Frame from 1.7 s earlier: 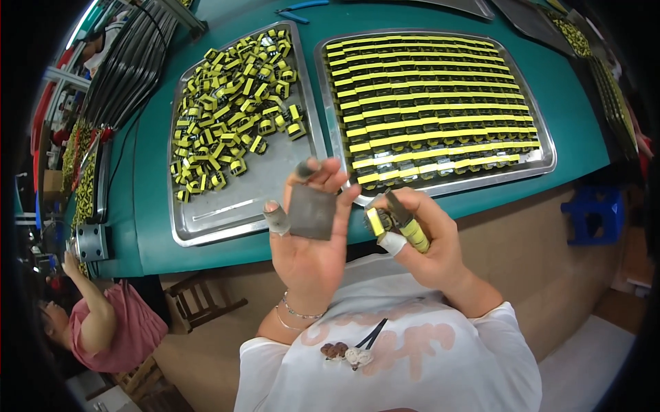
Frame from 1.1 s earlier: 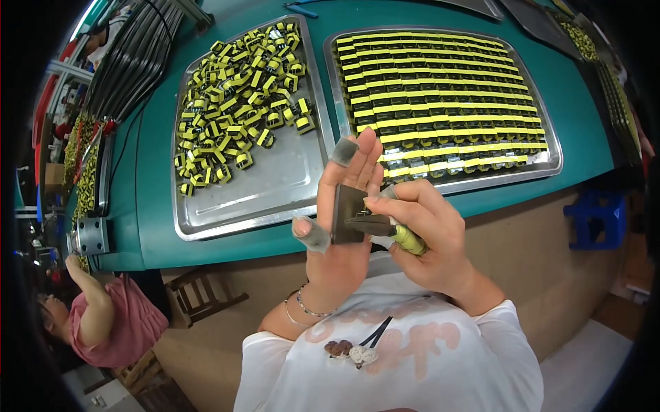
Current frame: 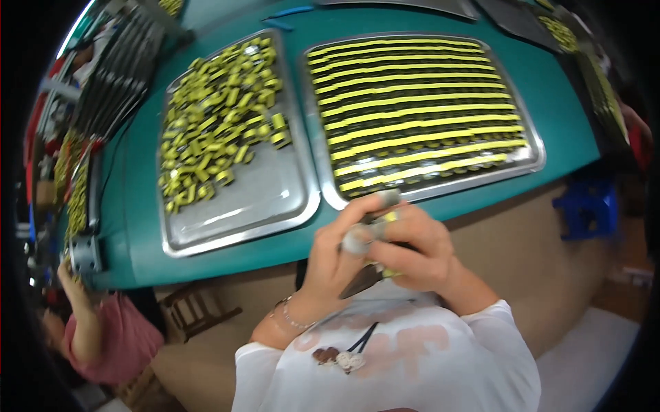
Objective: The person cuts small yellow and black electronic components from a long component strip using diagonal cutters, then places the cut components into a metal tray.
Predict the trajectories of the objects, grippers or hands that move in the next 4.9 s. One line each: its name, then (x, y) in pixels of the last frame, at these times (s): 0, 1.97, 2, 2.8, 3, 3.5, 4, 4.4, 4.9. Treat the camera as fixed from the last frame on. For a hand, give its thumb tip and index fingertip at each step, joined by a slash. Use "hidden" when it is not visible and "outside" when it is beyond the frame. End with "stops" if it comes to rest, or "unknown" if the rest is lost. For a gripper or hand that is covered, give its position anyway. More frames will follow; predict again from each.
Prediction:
yellow-handled pliers: (379, 270) (512, 162) (512, 161) (511, 160) (531, 159) (396, 218) (394, 220) (395, 217) (393, 223)
small square metal plate: hidden (228, 207) (228, 207) (212, 215) (225, 227) (297, 225) (298, 227) (300, 227) (310, 237)
yellow and black component: hidden (244, 186) (244, 186) (235, 197) (255, 210) (336, 212) (326, 214) (338, 216) (344, 223)
left hand: (367, 229)/(384, 198) (230, 203)/(230, 177) (232, 203)/(232, 177) (230, 206)/(229, 182) (246, 218)/(247, 184) (328, 220)/(337, 189) (341, 228)/(332, 188) (336, 228)/(336, 190) (344, 233)/(346, 200)
right hand: (371, 256)/(364, 244) (513, 167)/(512, 149) (513, 169)/(511, 151) (512, 166)/(511, 150) (511, 159)/(512, 152) (403, 232)/(393, 208) (400, 234)/(391, 210) (398, 229)/(392, 205) (403, 232)/(393, 208)

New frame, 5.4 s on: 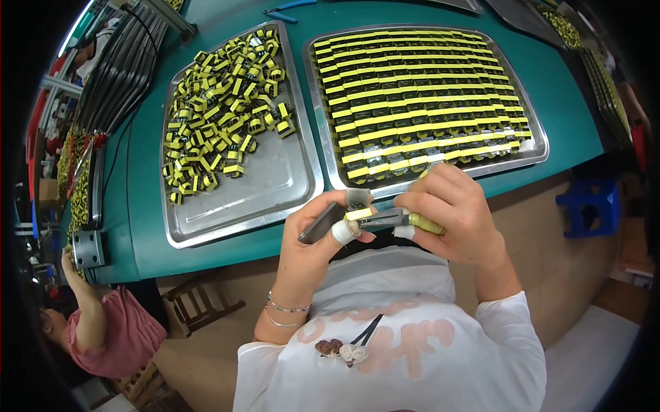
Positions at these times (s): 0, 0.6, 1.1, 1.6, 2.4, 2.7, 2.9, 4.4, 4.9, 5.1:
yellow-handled pliers: (406, 217) (403, 220) (399, 220) (418, 212) (390, 227) (376, 234) (377, 233) (366, 275) (546, 159) (538, 150)
small square metal plate: (321, 224) (318, 229) (318, 229) (320, 225) (321, 221) (327, 225) (327, 227) (354, 227) (223, 192) (228, 190)
yellow and black component: (359, 214) (352, 213) (351, 212) (356, 210) (355, 219) (348, 223) (345, 227) hidden (532, 146) (527, 143)
left hand: (358, 225)/(362, 197) (366, 229)/(346, 200) (364, 227)/(342, 200) (355, 216)/(342, 184) (249, 221)/(320, 150) (261, 242)/(319, 145) (262, 252)/(316, 145) (324, 226)/(370, 192) (231, 186)/(222, 164) (235, 186)/(227, 163)
right hand: (414, 225)/(407, 204) (409, 228)/(404, 208) (408, 229)/(400, 209) (399, 228)/(395, 200) (369, 234)/(354, 201) (366, 239)/(351, 210) (367, 240)/(350, 213) (370, 249)/(361, 248) (540, 166)/(544, 142) (541, 158)/(542, 137)

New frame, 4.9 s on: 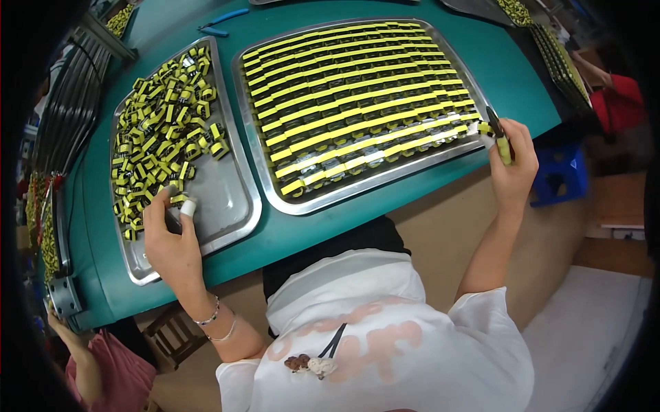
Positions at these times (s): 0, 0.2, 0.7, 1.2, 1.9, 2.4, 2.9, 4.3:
yellow-handled pliers: (500, 139) (491, 130) (481, 134) (504, 140) (342, 219) (352, 226) (357, 223) (351, 218)
small square metal plate: (172, 220) (176, 218) (172, 221) (185, 240) (254, 246) (264, 249) (258, 248) (248, 239)
yellow and black component: (177, 199) (183, 200) (182, 202) (210, 213) (293, 226) (304, 235) (297, 231) (317, 234)
left hand: (179, 214)/(168, 192) (184, 213)/(172, 191) (185, 208)/(171, 187) (201, 228)/(193, 190) (286, 237)/(294, 202) (298, 243)/(303, 217) (298, 248)/(292, 214) (186, 243)/(239, 182)
right hand: (494, 147)/(496, 122) (495, 138)/(493, 117) (490, 139)/(484, 121) (483, 143)/(487, 129) (353, 224)/(339, 203) (360, 230)/(348, 213) (361, 232)/(350, 214) (322, 250)/(311, 220)

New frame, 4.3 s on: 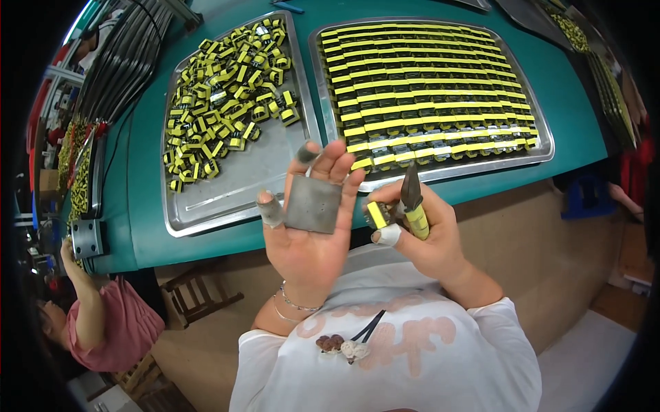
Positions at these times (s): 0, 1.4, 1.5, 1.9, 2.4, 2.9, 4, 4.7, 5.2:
yellow-handled pliers: (414, 204) (389, 225) (391, 224) (391, 225) (403, 225) (376, 261) (420, 284) (547, 151) (544, 159)
small square metal plate: (312, 205) (344, 217) (347, 220) (347, 216) (363, 222) (364, 218) (380, 219) (354, 226) (342, 241)
yellow and black component: (378, 214) (360, 216) (361, 217) (362, 216) (373, 220) hidden (407, 259) (536, 146) hidden
left hand: (246, 198)/(311, 149) (289, 239)/(340, 133) (297, 248)/(344, 135) (302, 220)/(354, 137) (339, 271)/(349, 134) (351, 224)/(380, 164) (366, 221)/(394, 176) (371, 198)/(365, 173) (359, 211)/(354, 189)
right hand: (380, 230)/(375, 199) (381, 231)/(370, 209) (380, 232)/(371, 211) (390, 233)/(367, 209) (393, 235)/(375, 212) (384, 239)/(371, 238) (418, 258)/(414, 250) (551, 158)/(550, 140) (547, 163)/(544, 144)

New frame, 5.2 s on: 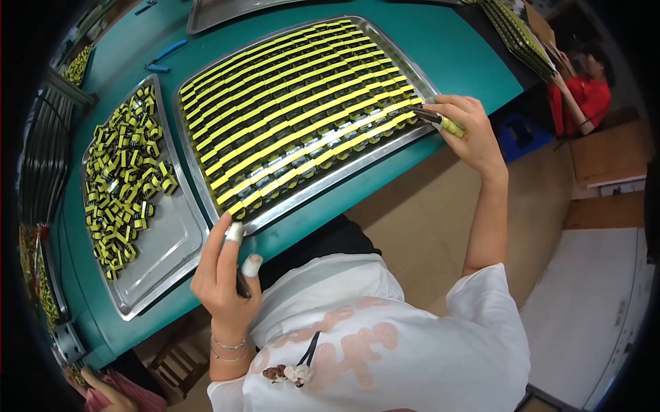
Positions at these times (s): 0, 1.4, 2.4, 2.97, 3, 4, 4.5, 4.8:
yellow-handled pliers: (440, 121) (424, 90) (455, 86) (453, 93) (462, 91) (159, 60) (133, 163) (137, 209)
small square metal plate: (243, 283) hidden hidden hidden hidden (114, 285) (112, 292) (112, 293)
metal tray with rows of components: (301, 115) (308, 114) (324, 94) (363, 92) (368, 92) (356, 78) stops
empty metal tray: (242, 8) (242, 8) (242, 8) (242, 8) (242, 8) (201, 21) (175, 97) (169, 131)
left hand: (251, 250)/(236, 232) (202, 231)/(197, 206) (214, 199)/(220, 154) (179, 175)/(205, 152) (167, 184)/(192, 161) (119, 274)/(116, 264) (116, 280)/(111, 270) (116, 280)/(111, 272)
right hand: (446, 124)/(435, 105) (422, 97)/(421, 82) (443, 91)/(452, 88) (458, 88)/(461, 92) (462, 87)/(466, 91) (165, 62)/(167, 58) (137, 161)/(132, 159) (143, 211)/(131, 200)

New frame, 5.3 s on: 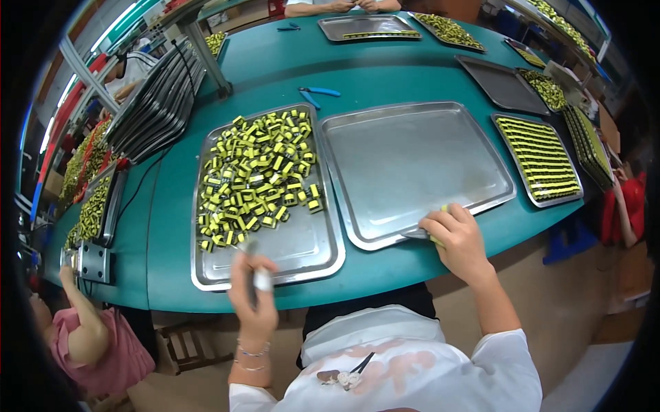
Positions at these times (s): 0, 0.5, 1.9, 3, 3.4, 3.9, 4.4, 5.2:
yellow-handled pliers: (427, 235) (418, 235) (423, 229) (427, 240) (424, 237) (456, 210) (408, 215) (399, 232)
small square metal plate: (252, 288) hidden hidden hidden (296, 255) (314, 231) (320, 234) (332, 236)
empty metal tray: (416, 171) (413, 166) (407, 158) (409, 170) stops
yellow and black component: hidden hidden hidden hidden (312, 236) (344, 222) (350, 223) (365, 227)
left hand: (261, 274)/(254, 244) (246, 127)/(251, 114) (278, 163)/(292, 149) (319, 254)/(328, 236) (314, 244)/(302, 224) (339, 222)/(335, 208) (340, 224)/(342, 206) (363, 221)/(362, 213)
right hand: (436, 233)/(427, 224) (425, 236)/(417, 228) (425, 234)/(416, 218) (432, 241)/(421, 226) (429, 240)/(418, 224) (435, 220)/(434, 213) (400, 223)/(400, 205) (406, 241)/(396, 221)

